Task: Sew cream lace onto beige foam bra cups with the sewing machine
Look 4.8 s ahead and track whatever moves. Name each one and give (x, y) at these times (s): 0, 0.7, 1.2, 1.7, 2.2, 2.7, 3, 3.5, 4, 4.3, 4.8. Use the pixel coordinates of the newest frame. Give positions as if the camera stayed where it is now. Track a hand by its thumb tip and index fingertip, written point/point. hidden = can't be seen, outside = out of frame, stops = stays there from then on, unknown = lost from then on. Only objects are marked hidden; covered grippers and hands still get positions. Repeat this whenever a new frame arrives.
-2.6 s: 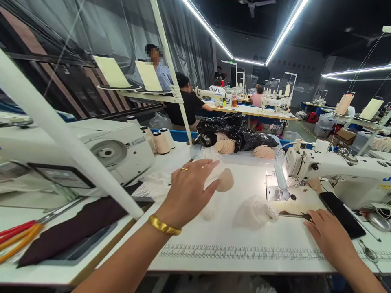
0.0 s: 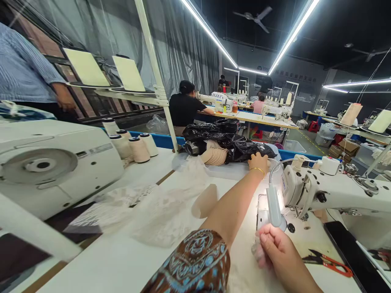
cream lace piece: (250, 265) (236, 267) (239, 279) outside outside (265, 247) (270, 244) (274, 243) (273, 241) (270, 243) (270, 239)
stack of beige foam cups: (260, 161) (237, 198) stops
beige foam bra cup: hidden hidden hidden (245, 251) (246, 285) (266, 238) (272, 236) (274, 238) (274, 235) (273, 234) (271, 224)
left hand: (268, 165)/(264, 159) (237, 187)/(240, 171) (238, 179)/(237, 173) (231, 241)/(227, 241) (259, 283)/(256, 260) (254, 261)/(249, 264) (260, 239)/(257, 249) (267, 241)/(260, 249) (269, 242)/(263, 251) (270, 237)/(265, 242) (272, 228)/(267, 230)
right hand: (260, 232)/(256, 242) (260, 235)/(254, 241) (263, 231)/(259, 237) (272, 234)/(264, 234) (277, 261)/(271, 241) (279, 244)/(273, 255) (288, 244)/(274, 247) (289, 252)/(275, 257) (289, 252)/(273, 254) (288, 248)/(274, 248) (287, 245)/(275, 244)

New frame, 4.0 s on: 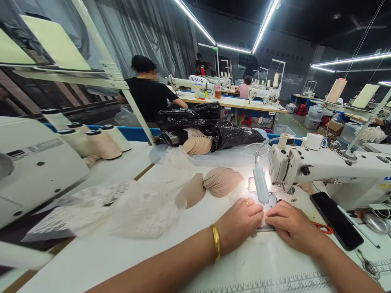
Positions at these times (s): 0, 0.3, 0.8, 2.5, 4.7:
cream lace piece: (263, 216) (261, 219) (260, 216) (234, 263) (281, 246)
beige foam bra cup: (264, 212) (263, 210) (261, 202) (252, 270) (269, 221)
left hand: (259, 218)/(255, 226) (261, 214)/(257, 218) (262, 206)/(257, 208) outside/(260, 244) (256, 240)/(257, 243)
right hand: (278, 223)/(264, 227) (277, 220)/(264, 222) (277, 218)/(265, 218) (277, 242)/(271, 211) (280, 211)/(268, 215)

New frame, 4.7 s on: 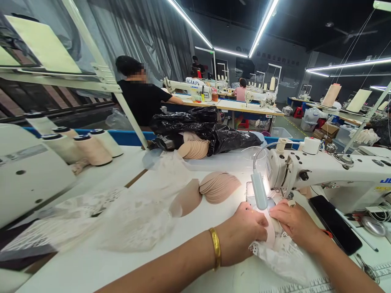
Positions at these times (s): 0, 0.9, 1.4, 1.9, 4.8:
cream lace piece: (281, 254) (271, 235) (271, 222) (270, 220) (267, 208)
beige foam bra cup: (268, 228) (265, 219) (265, 211) (265, 208) (259, 201)
left hand: (255, 249)/(256, 251) (246, 231)/(252, 235) (251, 222)/(259, 221) (252, 223)/(259, 221) (249, 216)/(257, 217)
right hand: (279, 216)/(267, 221) (284, 218)/(274, 227) (288, 211)/(276, 208) (287, 209)/(277, 207) (282, 207)/(277, 205)

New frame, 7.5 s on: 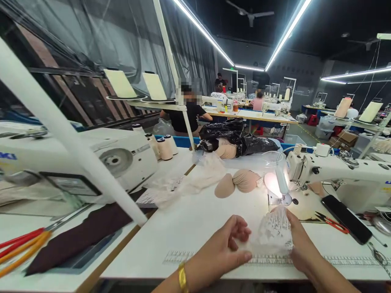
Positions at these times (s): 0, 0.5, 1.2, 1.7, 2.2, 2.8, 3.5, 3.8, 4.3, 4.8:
cream lace piece: hidden (262, 243) (258, 233) (256, 232) (253, 238) (268, 230) (269, 221) (270, 224) stops
beige foam bra cup: (224, 186) (224, 186) (226, 185) (228, 184) (258, 223) (270, 212) (275, 205) stops
left hand: (253, 257)/(248, 227) (257, 212)/(252, 221) (225, 192)/(228, 193) (225, 188)/(223, 193) (258, 207)/(257, 204) (265, 217)/(262, 215) (268, 211)/(266, 218) (271, 211)/(268, 218) (271, 210)/(270, 216) (272, 210)/(275, 214)

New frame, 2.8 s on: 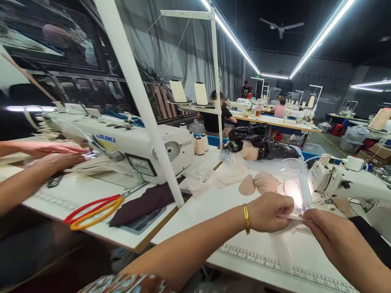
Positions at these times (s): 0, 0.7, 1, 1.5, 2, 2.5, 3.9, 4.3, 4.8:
cream lace piece: (286, 236) (288, 226) (289, 227) (290, 227) (291, 227) (296, 221) (277, 220) (287, 239) (289, 240)
beige foam bra cup: (292, 217) (297, 210) (299, 211) (301, 211) (300, 209) (301, 209) (291, 216) (301, 242) (303, 241)
left hand: (285, 222)/(282, 219) (286, 218)/(283, 223) (289, 218)/(286, 225) (289, 217)/(287, 223) (291, 217)/(293, 222) (294, 213)/(296, 217) (302, 257)/(305, 258) (291, 218)/(291, 219) (293, 219)/(297, 222)
right hand: (305, 224)/(301, 226) (307, 220)/(295, 221) (308, 226)/(296, 226) (308, 225)/(295, 225) (308, 225)/(296, 219) (309, 220)/(299, 216) (296, 217)/(298, 207) (309, 254)/(312, 229) (309, 246)/(307, 228)

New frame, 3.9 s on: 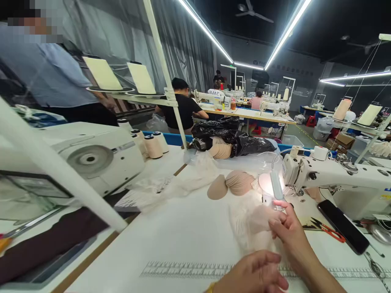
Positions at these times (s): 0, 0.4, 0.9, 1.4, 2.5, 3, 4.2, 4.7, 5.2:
cream lace piece: (250, 224) (260, 245) (263, 245) (265, 242) (273, 245) (277, 244) (275, 228) (278, 221) (282, 214)
beige foam bra cup: (261, 221) (272, 249) (272, 248) (273, 246) (276, 221) (276, 219) (276, 209) (277, 206) (278, 203)
left hand: (275, 264)/(280, 260) (262, 223)/(265, 221) (265, 223)/(271, 224) (269, 224)/(274, 222) (261, 231)/(270, 241) (260, 227)/(270, 238) unknown
right hand: (270, 218)/(273, 205) (283, 256)/(287, 225) (283, 246)/(282, 225) (284, 243)/(281, 224) (286, 213)/(277, 215) (287, 211)/(278, 213) (286, 220)/(279, 227) (294, 212)/(285, 210) (295, 207)/(286, 204)

